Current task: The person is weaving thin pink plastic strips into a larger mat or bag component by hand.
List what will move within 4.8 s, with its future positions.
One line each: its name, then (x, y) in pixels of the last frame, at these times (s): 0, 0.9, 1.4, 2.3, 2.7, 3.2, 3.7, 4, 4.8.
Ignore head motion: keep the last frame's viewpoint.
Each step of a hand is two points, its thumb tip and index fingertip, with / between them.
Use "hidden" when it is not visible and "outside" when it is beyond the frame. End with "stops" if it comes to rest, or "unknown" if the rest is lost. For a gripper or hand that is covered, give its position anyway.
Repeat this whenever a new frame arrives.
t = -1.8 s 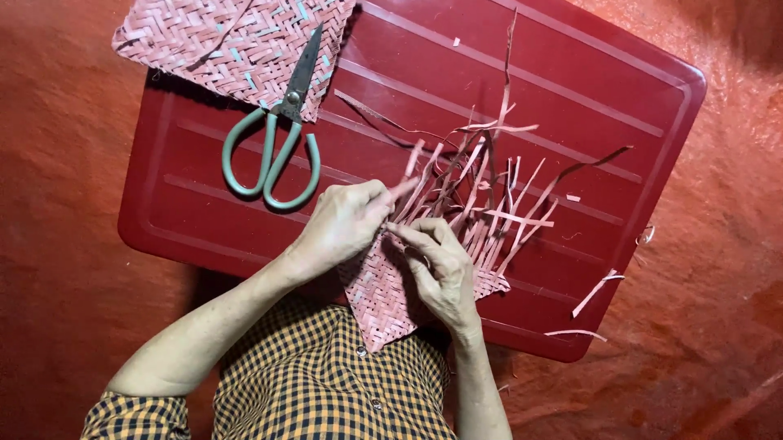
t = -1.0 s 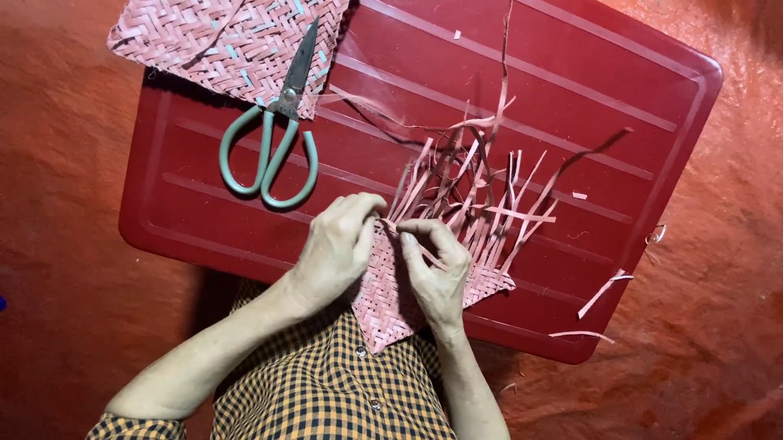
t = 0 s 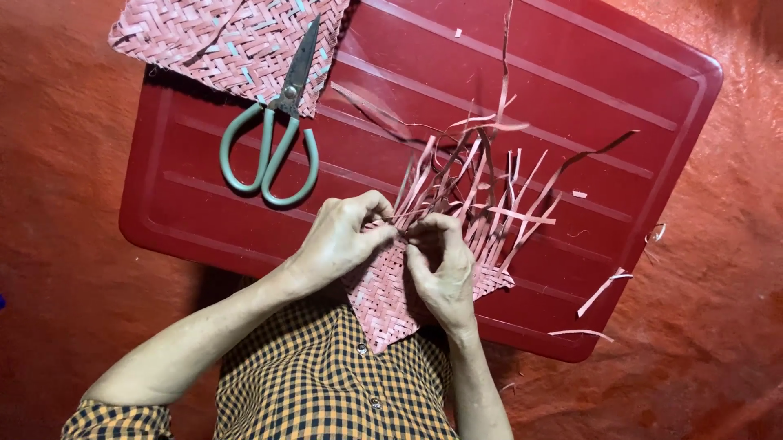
left hand: (391, 233)/(393, 221) (401, 224)/(392, 232) (397, 229)/(396, 232) (377, 228)/(380, 230) (375, 235)/(390, 222) (374, 223)/(386, 204) (393, 234)/(388, 233) (387, 234)/(384, 232) (379, 228)/(379, 226)
right hand: (411, 244)/(422, 225) (432, 239)/(432, 231) (438, 242)/(425, 223) (399, 247)/(400, 245) (407, 235)/(407, 232) (419, 234)/(419, 228) (424, 240)/(430, 236) (406, 237)/(413, 217) (392, 244)/(392, 241)

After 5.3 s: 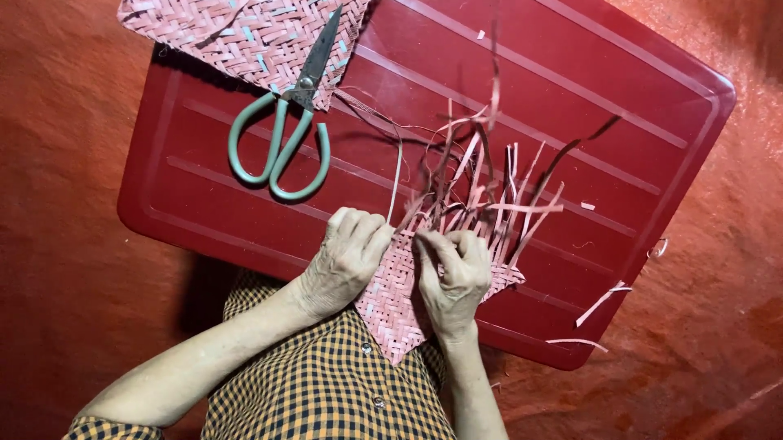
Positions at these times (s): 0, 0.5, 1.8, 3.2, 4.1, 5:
left hand: (382, 237)/(388, 232) (386, 234)/(391, 231) (421, 240)/(416, 237) (414, 238)/(407, 241) (399, 233)/(414, 224) (395, 243)/(400, 233)
right hand: (421, 239)/(423, 235) (427, 252)/(419, 250) (455, 238)/(455, 223) (437, 254)/(432, 232) (409, 269)/(410, 261) (419, 274)/(408, 256)

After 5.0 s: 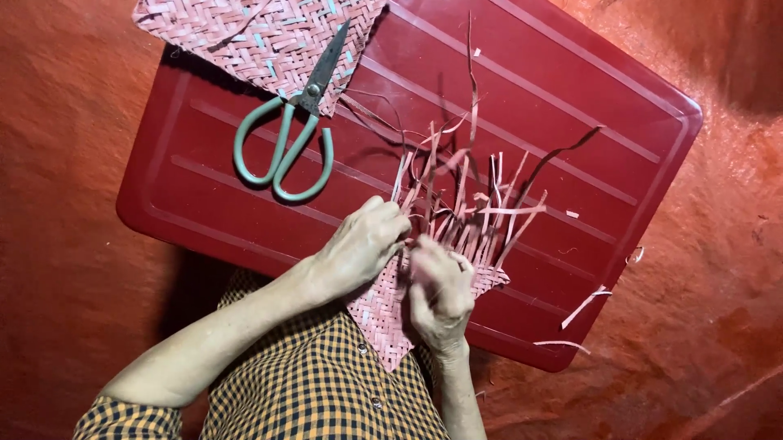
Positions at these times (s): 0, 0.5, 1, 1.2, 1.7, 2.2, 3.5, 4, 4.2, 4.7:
unfinished pink woven mat with loose strips: (405, 291) (407, 289) (409, 289) (410, 289) (410, 290) (416, 275) stops
left hand: (396, 246)/(401, 235) (408, 253)/(409, 238) (407, 253)/(403, 247) (398, 254)/(401, 247) (416, 240)/(407, 242) (433, 225)/(422, 224) (421, 256)/(427, 242) (425, 245)/(431, 234) (423, 237)/(434, 226) (426, 240)/(435, 235)
right hand: (420, 275)/(411, 257) (417, 256)/(425, 239) (421, 256)/(417, 248) (421, 257)/(413, 252) (432, 257)/(430, 256) (449, 243)/(438, 243) (466, 259)/(468, 260) (465, 257)/(469, 256) stops

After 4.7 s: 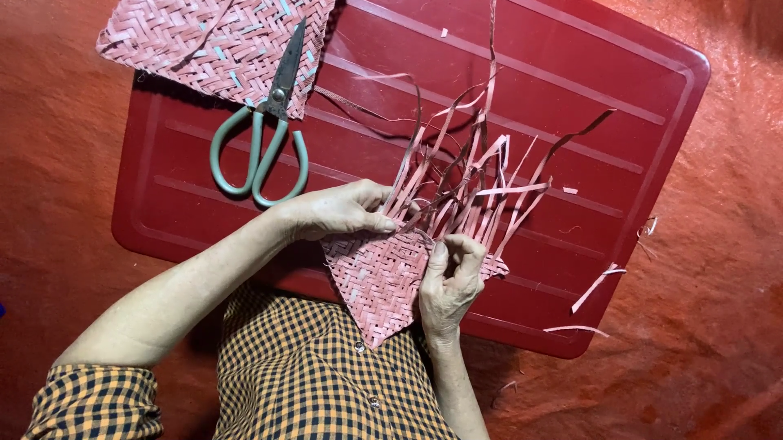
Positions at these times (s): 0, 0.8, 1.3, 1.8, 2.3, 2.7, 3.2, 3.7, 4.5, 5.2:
unfinished pink woven mat with loose strips: (399, 270) (404, 270) (404, 267) (411, 272) (527, 321) (501, 297) (465, 263) (456, 244) (453, 242) (449, 243)
left hand: (402, 231)/(412, 225) (402, 211)/(398, 233) (393, 220)/(399, 228) (410, 223)/(422, 236) (462, 318)/(506, 289) (468, 282)/(494, 260) (452, 241)/(465, 216) (449, 232)/(463, 210) (452, 230)/(467, 205) (447, 226)/(465, 204)
right hand: (446, 242)/(451, 239) (458, 247)/(463, 244) (446, 240)/(444, 237) (454, 242)/(453, 244) (506, 259)/(516, 254) (544, 266)/(547, 247) (588, 286)/(571, 255) (578, 287)/(585, 276) (469, 239)/(474, 229) (474, 238)/(478, 242)

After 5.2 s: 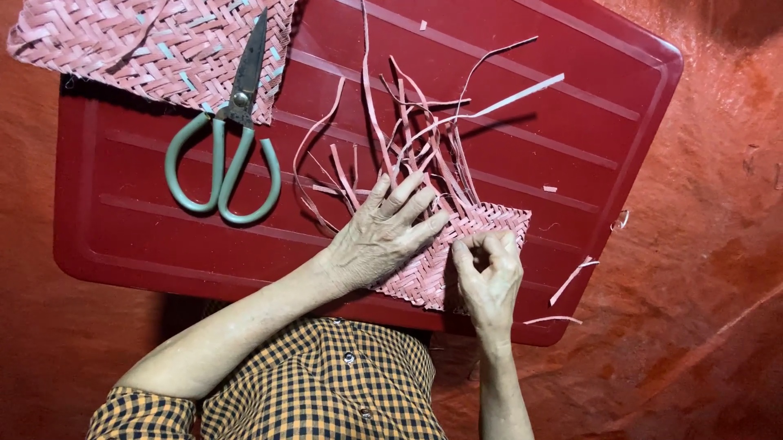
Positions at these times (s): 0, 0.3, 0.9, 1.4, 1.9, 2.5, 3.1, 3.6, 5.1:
unfinished pink woven mat with loose strips: (434, 252) (431, 250) (432, 250) (497, 290) (443, 273) (418, 265) (419, 261) (420, 263) (423, 267)
left hand: (432, 235)/(450, 213) (432, 232)/(447, 211) (430, 233)/(447, 212) (455, 257)/(480, 246) (404, 278)/(417, 222) (371, 211)/(387, 193) (428, 216)/(421, 199) (416, 229)/(429, 195) (415, 219)/(418, 202)
right hand: (459, 244)/(462, 248) (462, 245)/(467, 252) (470, 235)/(495, 226) (553, 324)/(578, 296) (364, 327)/(373, 307) (445, 264)/(461, 236) (447, 250)/(448, 228) (449, 248)/(458, 219) (459, 251)/(476, 226)

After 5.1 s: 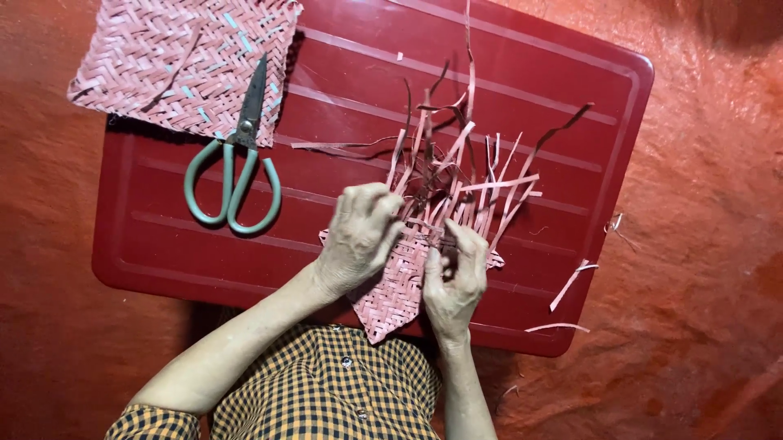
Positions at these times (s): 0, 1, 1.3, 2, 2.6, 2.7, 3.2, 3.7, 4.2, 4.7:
unfinished pink woven mat with loose strips: (405, 263) (390, 272) (386, 279) (382, 277) (380, 279) (379, 280) (382, 281) stops
left hand: (398, 220)/(399, 204) (373, 232)/(377, 223) (376, 236)/(377, 230) (384, 229)/(375, 230) (395, 247)/(393, 242) (405, 255)/(394, 242) (409, 239)/(394, 238) (404, 239)/(413, 222) (405, 242)/(406, 233) (412, 247)/(408, 247)
right hand: (437, 246)/(449, 221) (486, 243)/(500, 224) (504, 248)/(521, 234) (404, 255)/(399, 244) (443, 244)/(444, 219) (436, 238)/(448, 207) (424, 244)/(436, 221) (428, 241)/(434, 219) (428, 246)/(435, 226) (431, 249)/(432, 236)

